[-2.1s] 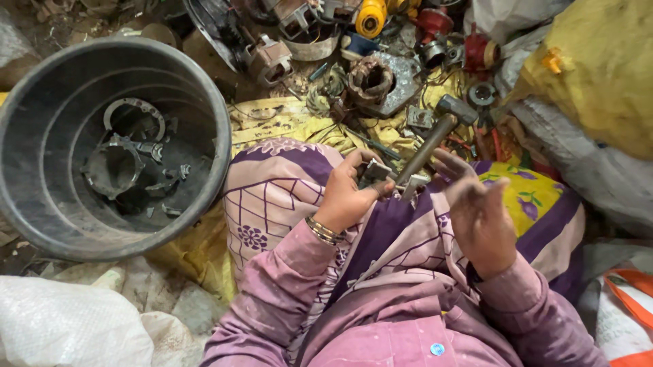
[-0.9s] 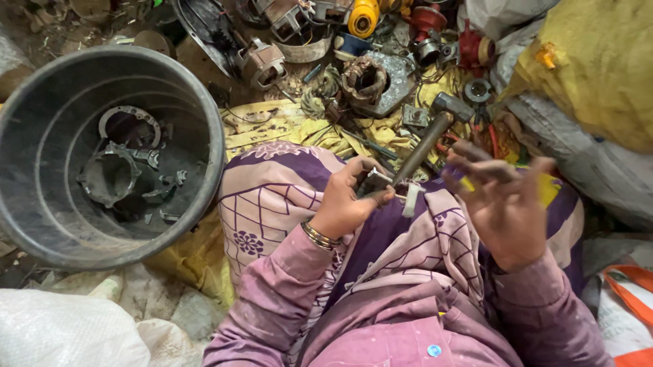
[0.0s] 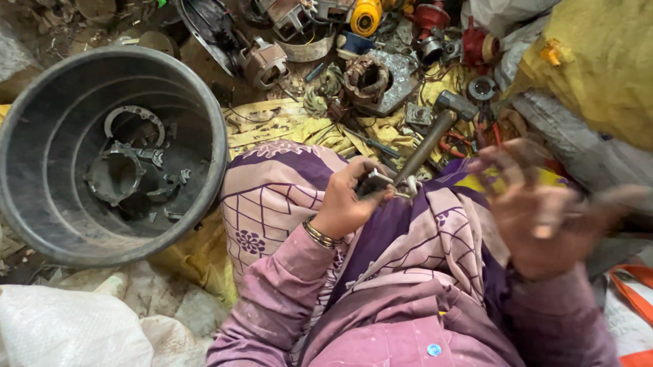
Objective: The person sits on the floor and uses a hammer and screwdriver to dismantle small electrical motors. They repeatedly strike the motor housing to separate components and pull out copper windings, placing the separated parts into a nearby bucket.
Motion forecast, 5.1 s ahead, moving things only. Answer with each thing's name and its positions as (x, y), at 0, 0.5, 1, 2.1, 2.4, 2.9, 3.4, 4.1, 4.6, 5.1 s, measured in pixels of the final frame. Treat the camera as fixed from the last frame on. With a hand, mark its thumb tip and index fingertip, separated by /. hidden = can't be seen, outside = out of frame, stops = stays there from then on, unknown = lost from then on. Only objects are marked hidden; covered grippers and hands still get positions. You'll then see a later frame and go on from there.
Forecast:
small rectangular metal motor part: (374, 182) (337, 157) (345, 161) (348, 163) (354, 170) (353, 174) (349, 179) stops
small white plastic bobbin: (410, 186) hidden hidden (163, 157) hidden hidden hidden hidden hidden hidden
left hand: (391, 194)/(386, 175) (360, 161)/(346, 149) (364, 164)/(350, 151) (337, 148)/(352, 144) (348, 156)/(358, 155) (346, 158)/(354, 156) (313, 146)/(363, 146) (306, 151)/(355, 164) (301, 151)/(352, 159) (299, 151)/(350, 158)
right hand: (591, 187)/(510, 209) (416, 164)/(412, 162) (372, 179)/(377, 179) (385, 131)/(386, 119) (386, 176)/(384, 170) (370, 187)/(377, 188) (373, 193)/(374, 200) (370, 199)/(372, 203) (367, 200)/(370, 198) (371, 196)/(369, 197)

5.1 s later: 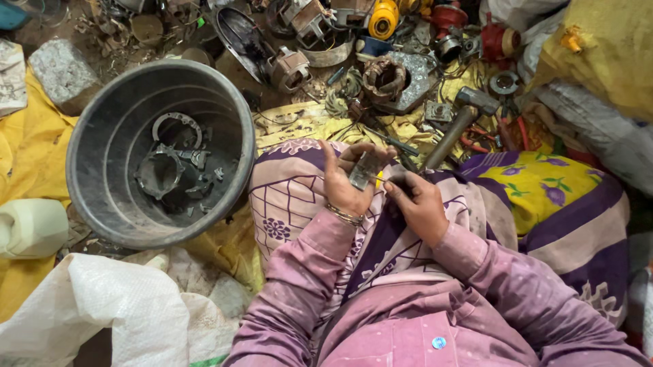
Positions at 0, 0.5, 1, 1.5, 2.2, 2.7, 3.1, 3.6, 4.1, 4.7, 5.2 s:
left hand: (320, 144)/(368, 148) (321, 142)/(369, 149) (322, 142)/(377, 145) (328, 143)/(380, 148) (321, 142)/(369, 145) (333, 141)/(383, 153) (325, 140)/(373, 148) (323, 143)/(370, 148) (323, 142)/(369, 147) (327, 141)/(374, 149) (330, 141)/(376, 150)

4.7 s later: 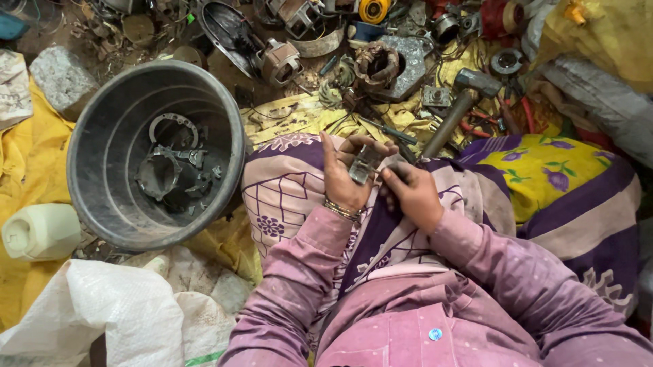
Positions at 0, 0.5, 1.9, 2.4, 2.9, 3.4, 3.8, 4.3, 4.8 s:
small rectangular metal motor part: (363, 164) (365, 164) (363, 162) (363, 163) (379, 173) (385, 181) (387, 182) (386, 186) (384, 188)
left hand: (318, 136)/(366, 142) (321, 136)/(368, 142) (317, 136)/(363, 139) (319, 138)/(363, 140) (360, 144)/(377, 131) (379, 139)/(407, 168) (388, 144)/(405, 173) (390, 155)/(401, 167) (391, 156)/(402, 176)
right hand: (383, 171)/(385, 173) (385, 168)/(381, 186) (391, 163)/(382, 174) (385, 173)/(385, 170) (382, 181)/(381, 165) (393, 174)/(400, 163) (402, 181)/(403, 170) (401, 178)/(402, 169) (395, 180)/(395, 178)

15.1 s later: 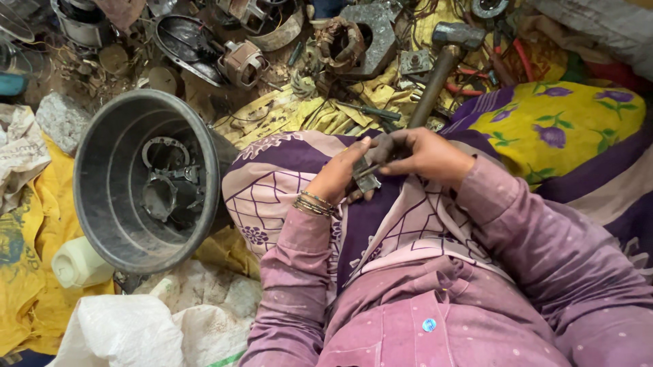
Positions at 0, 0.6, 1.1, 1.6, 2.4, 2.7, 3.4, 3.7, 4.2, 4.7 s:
small rectangular metal motor part: (365, 175) (366, 177) (352, 161) hidden hidden hidden hidden hidden hidden hidden
motor stator with copper windings: (341, 45) (341, 45) (341, 45) (341, 45) (341, 45) (341, 45) (337, 59) (335, 56) (383, 53) (384, 58)
left hand: (364, 138)/(380, 153) (365, 140)/(382, 150) (330, 137)/(351, 126) outside (282, 48)/(295, 49) (291, 45)/(290, 49) (353, 92)/(314, 38) (347, 82)/(321, 39) (373, 81)/(374, 12) (372, 47)/(364, 39)
right hand: (381, 170)/(373, 159) (384, 161)/(380, 160) (395, 150)/(393, 147) (402, 142)/(400, 138) outside (418, 58)/(419, 58) (402, 71)/(407, 67) (399, 74)/(406, 69) (376, 90)/(398, 39) (378, 99)/(400, 32)

